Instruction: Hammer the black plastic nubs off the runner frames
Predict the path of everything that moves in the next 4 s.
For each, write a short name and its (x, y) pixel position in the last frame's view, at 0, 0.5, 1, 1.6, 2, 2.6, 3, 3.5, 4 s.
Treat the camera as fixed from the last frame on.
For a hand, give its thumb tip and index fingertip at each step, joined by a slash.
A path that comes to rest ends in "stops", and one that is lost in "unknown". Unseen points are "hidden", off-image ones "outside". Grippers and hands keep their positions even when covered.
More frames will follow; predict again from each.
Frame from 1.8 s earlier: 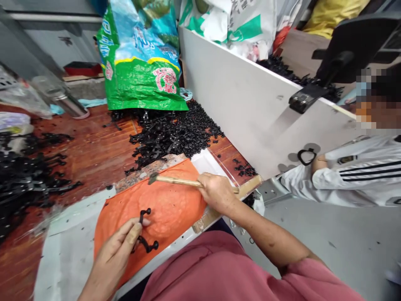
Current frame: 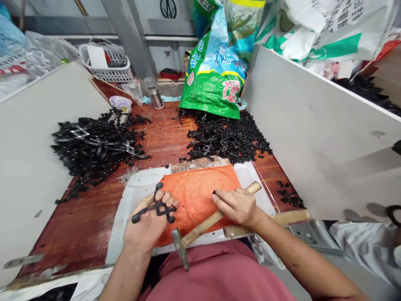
small hammer with wooden handle: (212, 220) (215, 199) (258, 167) (253, 153) (238, 144) (210, 159) (218, 178) (191, 185) (220, 184)
black plastic runner frame: (157, 207) (129, 206) (178, 213) (180, 211) (174, 213) (163, 215) (166, 214) (166, 214) (184, 201)
left hand: (159, 194)/(156, 200) (124, 199)/(130, 196) (178, 219)/(181, 229) (183, 207)/(176, 209) unknown
right hand: (221, 201)/(211, 202) (222, 187)/(218, 185) (258, 170)/(252, 163) (251, 158)/(254, 156) (232, 151)/(232, 144) (212, 177)/(208, 172) (217, 188)/(214, 186) (197, 189)/(198, 191) (224, 195)/(224, 198)

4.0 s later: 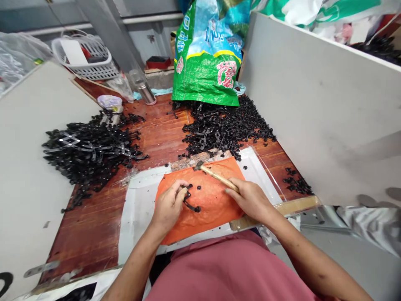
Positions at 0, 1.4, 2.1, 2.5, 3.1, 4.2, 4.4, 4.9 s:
small hammer with wooden handle: (222, 179) (225, 190) (222, 195) (224, 198) stops
black plastic runner frame: (187, 200) (198, 200) (197, 203) (72, 107) hidden hidden hidden hidden
left hand: (186, 189)/(188, 188) (195, 191)/(194, 191) (196, 193)/(196, 193) (66, 105)/(50, 91) (194, 171)/(197, 170) (200, 172)/(200, 177) (200, 177)/(201, 181) (201, 166)/(201, 171)
right hand: (227, 190)/(229, 192) (240, 204)/(228, 187) (234, 206)/(223, 191) stops

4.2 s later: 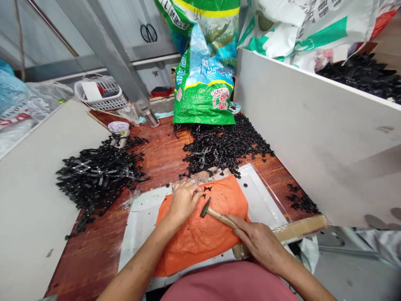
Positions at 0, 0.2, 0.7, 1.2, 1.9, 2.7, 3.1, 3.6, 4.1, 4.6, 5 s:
small hammer with wooden handle: (226, 221) (226, 221) (226, 220) (235, 196) (227, 200) (234, 202) stops
left hand: (200, 192)/(200, 197) (200, 198)/(201, 201) (201, 186)/(201, 190) (204, 195)/(204, 202) (175, 192)/(176, 196) (172, 179)/(177, 173) (186, 173)/(191, 174) (182, 178)/(186, 178) (184, 207)/(187, 203) (188, 206)/(188, 208) (179, 200)/(182, 200)
right hand: (236, 229)/(224, 215) (236, 229)/(223, 215) (235, 230)/(223, 215) (246, 205)/(236, 190) (239, 210)/(228, 197) (242, 212)/(234, 200) stops

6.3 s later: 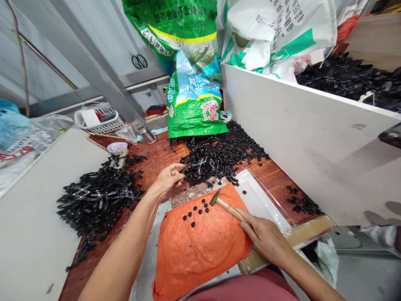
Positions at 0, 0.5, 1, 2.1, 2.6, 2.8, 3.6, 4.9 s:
small hammer with wooden handle: (233, 212) (231, 193) (194, 221) (226, 241) (223, 230) (212, 220) (204, 216) (193, 220)
black plastic runner frame: (187, 170) (197, 209) (194, 238) (177, 228) (178, 228) (179, 228) (178, 229) (186, 233)
left hand: (187, 175)/(184, 168) (196, 216)/(183, 187) (189, 229)/(196, 228) (176, 221)/(173, 234) (177, 221)/(175, 235) (178, 221)/(178, 233) (175, 221)/(178, 229) (181, 233)/(189, 234)
right hand: (243, 222)/(231, 208) (233, 210)/(231, 209) (197, 244)/(200, 244) (237, 251)/(225, 235) (236, 241)/(223, 225) (224, 229)/(211, 215) (214, 224)/(201, 210) (193, 248)/(195, 243)

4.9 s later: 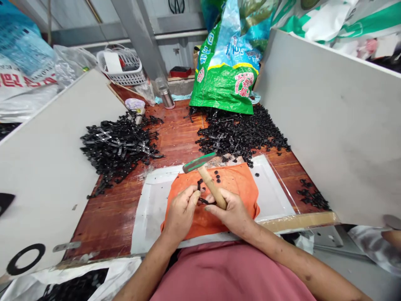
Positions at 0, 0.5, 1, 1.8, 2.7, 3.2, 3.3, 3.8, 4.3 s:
small hammer with wooden handle: (211, 184) (239, 208) (239, 207) (227, 194) (226, 179) (219, 187) (219, 187) (237, 195) (240, 200)
black plastic runner frame: (201, 193) (199, 197) (201, 200) (201, 200) (205, 190) (205, 190) (205, 190) (196, 187) (198, 185)
left hand: (197, 191)/(202, 195) (197, 191)/(198, 201) (200, 193)/(196, 205) (199, 193)/(195, 204) (193, 191)/(187, 181) (202, 188)/(193, 177) (204, 188)/(197, 177) (197, 178)/(193, 182) (200, 177)/(196, 181)
right hand: (208, 205)/(209, 203) (249, 218)/(238, 204) (249, 216)/(237, 200) (239, 205)/(228, 188) (219, 199)/(220, 196) (216, 207)/(216, 205) (216, 207)/(215, 205) (236, 209)/(235, 211) (243, 211)/(237, 207)

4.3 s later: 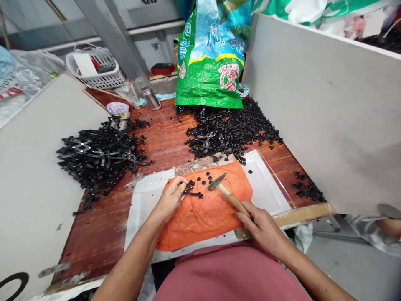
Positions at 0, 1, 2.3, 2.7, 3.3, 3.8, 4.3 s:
small hammer with wooden handle: (234, 201) (232, 201) (223, 175) (230, 181) (239, 190) stops
left hand: (189, 181)/(187, 186) (190, 184)/(187, 187) (183, 180)/(187, 183) (182, 188)/(184, 181) (80, 127)/(61, 111) (213, 139)/(211, 137) (200, 143)/(197, 140)
right hand: (237, 213)/(231, 208) (239, 212)/(230, 203) (232, 188)/(224, 171) unknown

